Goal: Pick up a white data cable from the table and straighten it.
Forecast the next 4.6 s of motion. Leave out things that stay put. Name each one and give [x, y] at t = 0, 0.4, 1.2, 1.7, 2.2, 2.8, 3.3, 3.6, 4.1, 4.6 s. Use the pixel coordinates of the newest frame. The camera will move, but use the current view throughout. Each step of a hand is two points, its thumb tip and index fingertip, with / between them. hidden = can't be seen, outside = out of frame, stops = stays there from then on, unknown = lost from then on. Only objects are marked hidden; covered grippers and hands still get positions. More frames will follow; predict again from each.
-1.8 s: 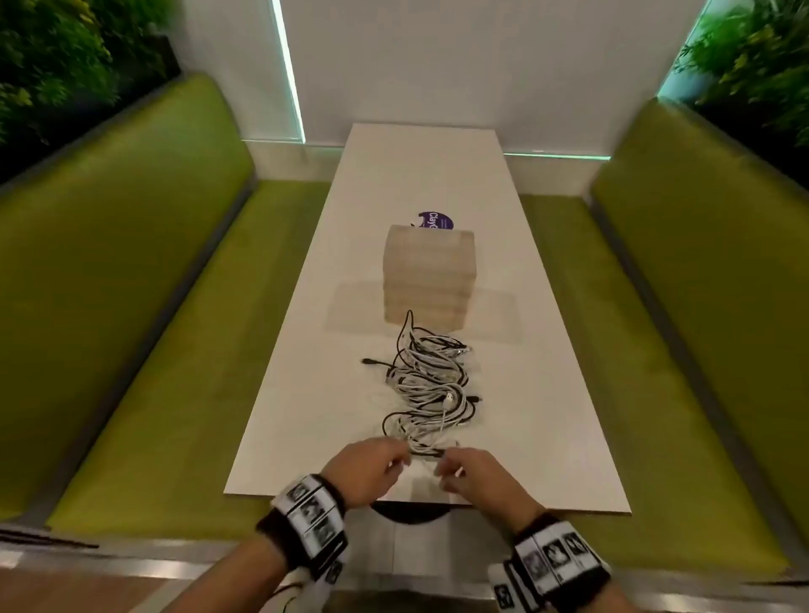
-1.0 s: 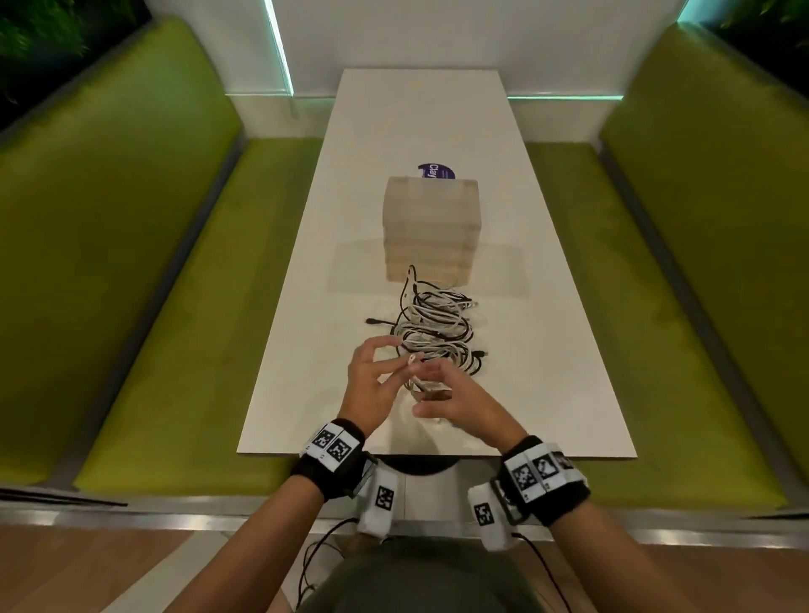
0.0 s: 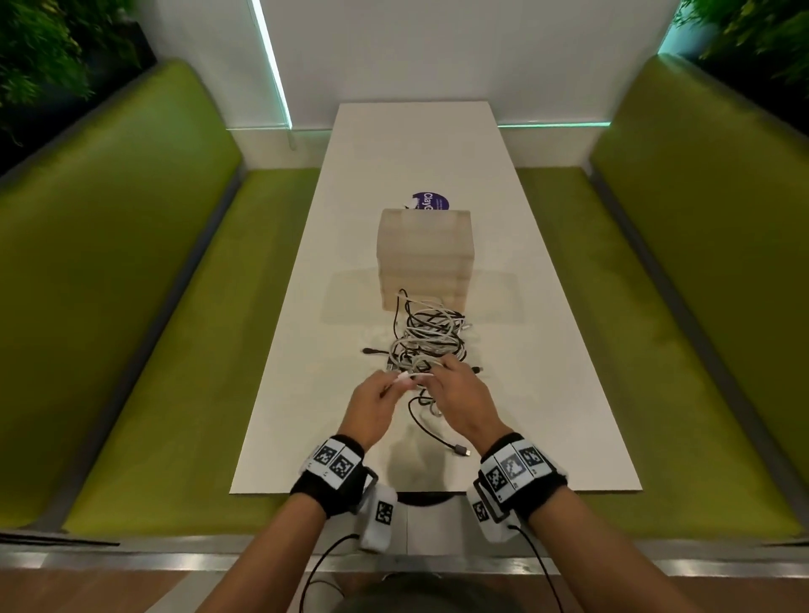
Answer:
tangle of black and white cables: [429, 340] [433, 335] [435, 343] [436, 338] [435, 329] [432, 351] [436, 347] [436, 346] [404, 361] [434, 355]
white data cable: [410, 378] [391, 363] [384, 339] [415, 354] [413, 328] [419, 332] [438, 338] [427, 323] [282, 240] [354, 230]
left hand: [411, 381]/[415, 389] [388, 338]/[389, 363] [413, 332]/[418, 368] [431, 362]/[414, 370] [427, 341]/[409, 365] [412, 329]/[412, 335] [438, 347]/[432, 339] [431, 333]/[426, 332] [321, 270]/[305, 268] [376, 254]/[385, 244]
right hand: [424, 378]/[422, 379] [415, 375]/[416, 367] [422, 352]/[432, 345] [433, 359]/[430, 352] [415, 349]/[424, 341] [421, 347]/[425, 342] [428, 347]/[429, 341] [425, 341]/[433, 339] [456, 342]/[470, 329] [420, 353]/[439, 306]

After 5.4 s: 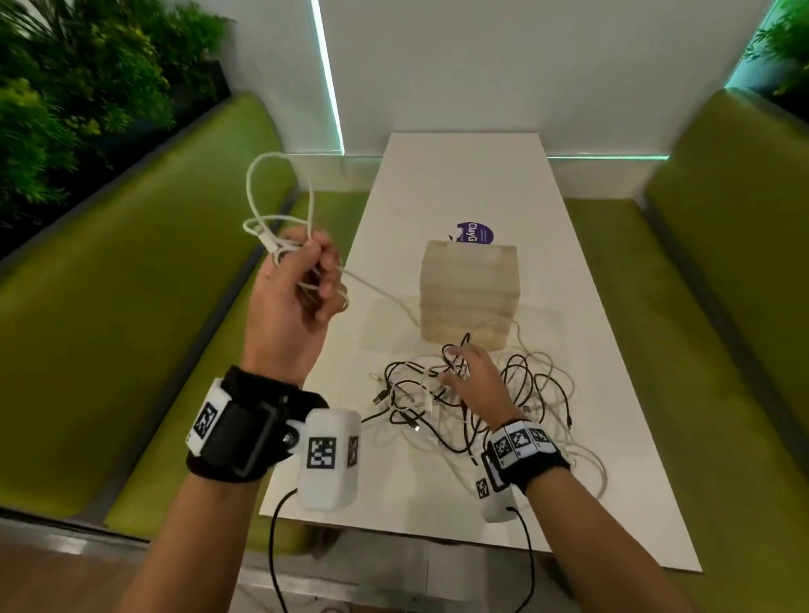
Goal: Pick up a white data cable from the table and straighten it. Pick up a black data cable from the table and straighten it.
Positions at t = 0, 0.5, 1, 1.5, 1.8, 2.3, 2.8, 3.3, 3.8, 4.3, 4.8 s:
tangle of black and white cables: [470, 398] [473, 447] [473, 447] [473, 447] [473, 447] [473, 447] [473, 447] [473, 447] [473, 447] [473, 447] [451, 403]
white data cable: [288, 234] [396, 368] [412, 471] [429, 493] [437, 433] [406, 528] [394, 519] [418, 495] [460, 484] [434, 461] [344, 410]
black data cable: hidden hidden hidden hidden [511, 508] [511, 508] [511, 508] [512, 483] [492, 431] [449, 398] [364, 380]
left hand: [320, 246]/[325, 246] [398, 366]/[403, 349] [420, 498]/[431, 507] [331, 362]/[341, 381] [348, 364]/[365, 372] [342, 358]/[360, 363] [353, 366]/[371, 372] [425, 403]/[437, 415] [481, 385]/[504, 394] [420, 349]/[441, 362] [317, 287]/[351, 302]
right hand: [442, 376]/[446, 357] [415, 416]/[406, 381] [428, 477]/[411, 428] [431, 509]/[430, 501] [453, 447]/[452, 438] [420, 531]/[413, 522] [462, 566]/[432, 549] [549, 496]/[540, 494] [493, 410]/[495, 386] [450, 440]/[449, 406] [478, 382]/[476, 396]

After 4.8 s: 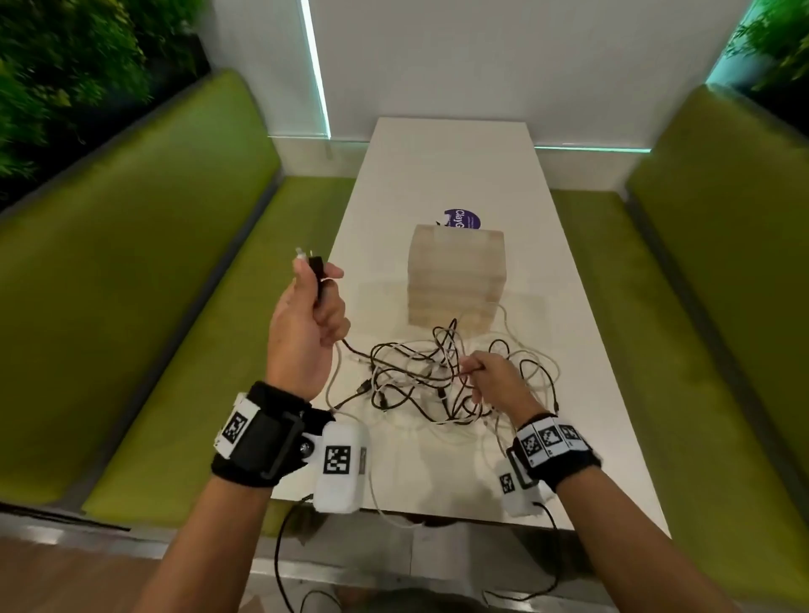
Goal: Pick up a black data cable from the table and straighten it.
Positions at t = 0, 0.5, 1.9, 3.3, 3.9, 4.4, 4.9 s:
tangle of black and white cables: [440, 377] [463, 382] [450, 389] [442, 379] [475, 385] [468, 403] [468, 403]
black data cable: [354, 351] [456, 370] [418, 341] [403, 311] [445, 300] [429, 314] [444, 372]
left hand: [306, 262]/[340, 278] [472, 372]/[464, 393] [404, 313]/[382, 339] [389, 304]/[385, 331] [451, 300]/[452, 308] [438, 328]/[435, 339] [465, 415]/[453, 413]
right hand: [464, 364]/[462, 377] [469, 368]/[456, 360] [470, 368]/[468, 363] [445, 347]/[440, 350] [446, 363]/[453, 359] [457, 329]/[461, 297] [438, 393]/[432, 337]

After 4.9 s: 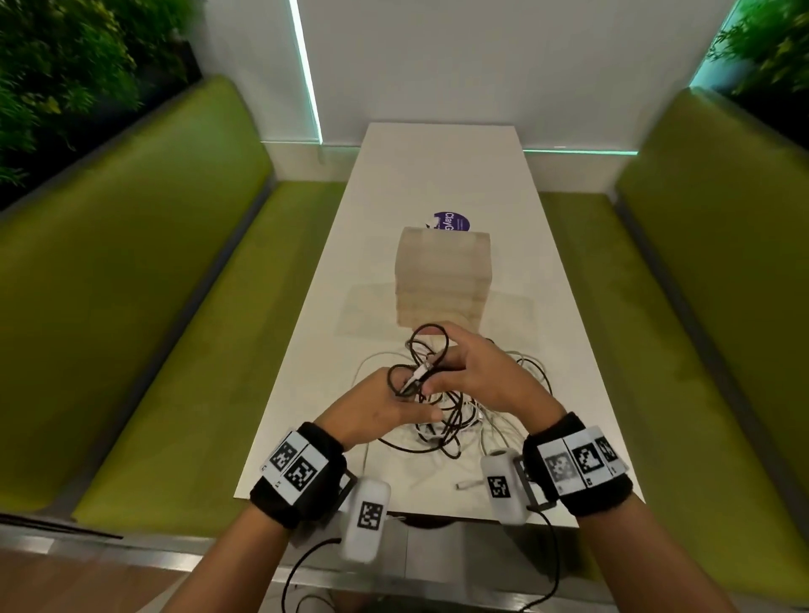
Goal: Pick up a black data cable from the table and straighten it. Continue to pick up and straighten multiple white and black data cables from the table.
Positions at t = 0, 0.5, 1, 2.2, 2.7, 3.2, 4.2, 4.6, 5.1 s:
tangle of black and white cables: [455, 411] [455, 411] [455, 411] [447, 410] [455, 407] [445, 392] [438, 393] [447, 398] [444, 392]
white data cable: hidden [341, 461] [326, 429] hidden hidden [339, 429] hidden hidden hidden
black data cable: [420, 369] [393, 453] [355, 512] [420, 461] [421, 422] [388, 432] [378, 396] [414, 333] [407, 326]
white data cable: hidden hidden hidden [452, 375] [430, 361] [362, 379] [370, 327] [432, 339] [416, 324]
left hand: [447, 412]/[436, 410] [331, 329]/[342, 347] [319, 318]/[330, 338] [407, 353]/[432, 369] [410, 328]/[431, 350] [337, 299]/[358, 321] [325, 274]/[347, 301] [435, 325]/[437, 345] [429, 319]/[418, 336]
right hand: [421, 391]/[415, 337] [410, 465]/[407, 437] [444, 556]/[394, 530] [460, 381]/[459, 377] [433, 397]/[442, 394] [493, 369]/[489, 393] [480, 345]/[477, 364] [441, 348]/[434, 358] [458, 343]/[454, 358]

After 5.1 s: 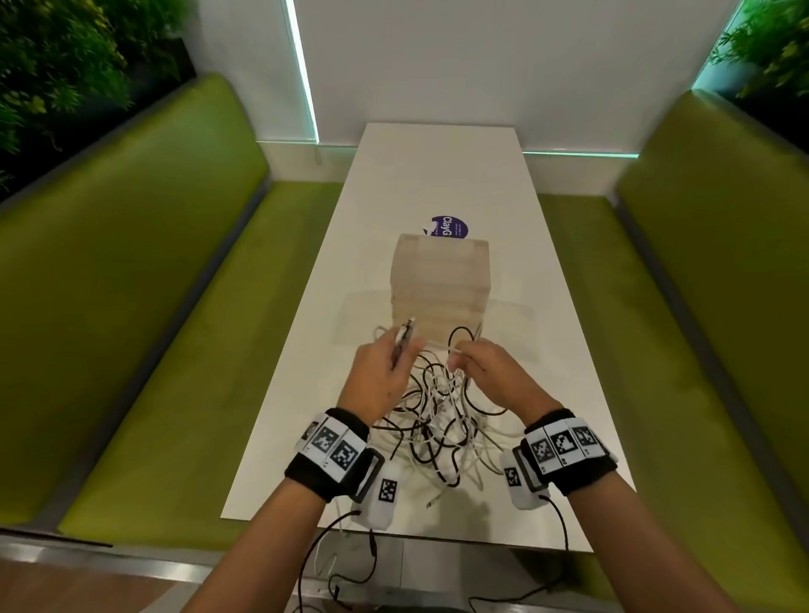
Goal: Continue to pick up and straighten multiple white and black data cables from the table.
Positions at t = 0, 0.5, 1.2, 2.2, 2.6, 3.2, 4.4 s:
tangle of black and white cables: [440, 411] [436, 408] [438, 402] [429, 425] stops
black data cable: [401, 344] [376, 431] [372, 397] [349, 482] [345, 484] [324, 474] [337, 480]
white data cable: [411, 341] [388, 306] [367, 252] [396, 438] [400, 478] [355, 502] [362, 501]
white data cable: hidden hidden hidden hidden hidden [419, 489] [438, 492]
left hand: [424, 337]/[413, 354] [374, 328]/[365, 346] [380, 283]/[378, 307] [389, 383]/[386, 431] [372, 380]/[377, 387] [273, 340]/[286, 354] [349, 396]/[363, 405]
right hand: [455, 358]/[450, 374] [456, 358]/[450, 374] [468, 363]/[466, 372] [406, 403]/[382, 398] [388, 424]/[374, 408] [432, 595]/[414, 559] [445, 488]/[437, 487]

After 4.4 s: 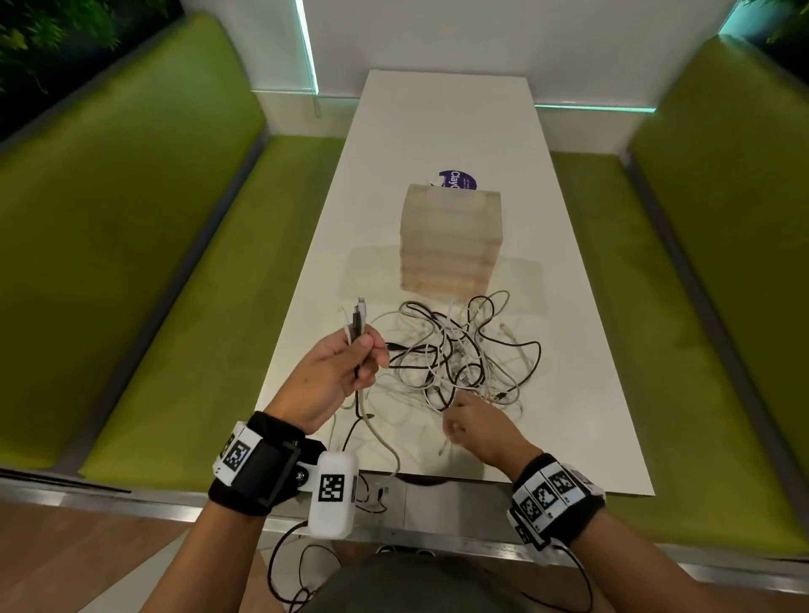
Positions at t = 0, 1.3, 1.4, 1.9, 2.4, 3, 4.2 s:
tangle of black and white cables: [455, 350] [455, 352] [455, 351] [471, 359] [465, 355] [460, 359] [456, 357]
black data cable: [355, 417] [375, 370] [364, 375] [430, 301] [400, 365] hidden [276, 348]
white data cable: [379, 436] [427, 424] [411, 411] [414, 398] [417, 383] hidden [320, 378]
white data cable: [447, 436] [404, 327] [405, 319] [448, 302] [428, 309] [434, 302] [255, 283]
left hand: [365, 339]/[379, 348] [339, 269]/[355, 280] [354, 277]/[374, 293] [451, 303]/[456, 309] [401, 268]/[410, 290] [433, 282]/[440, 311] [205, 248]/[212, 263]
right hand: [454, 432]/[446, 432] [461, 326]/[464, 348] [460, 310]/[461, 334] [443, 312]/[437, 319] [445, 331]/[447, 339] [438, 308]/[434, 313] [503, 341]/[499, 328]

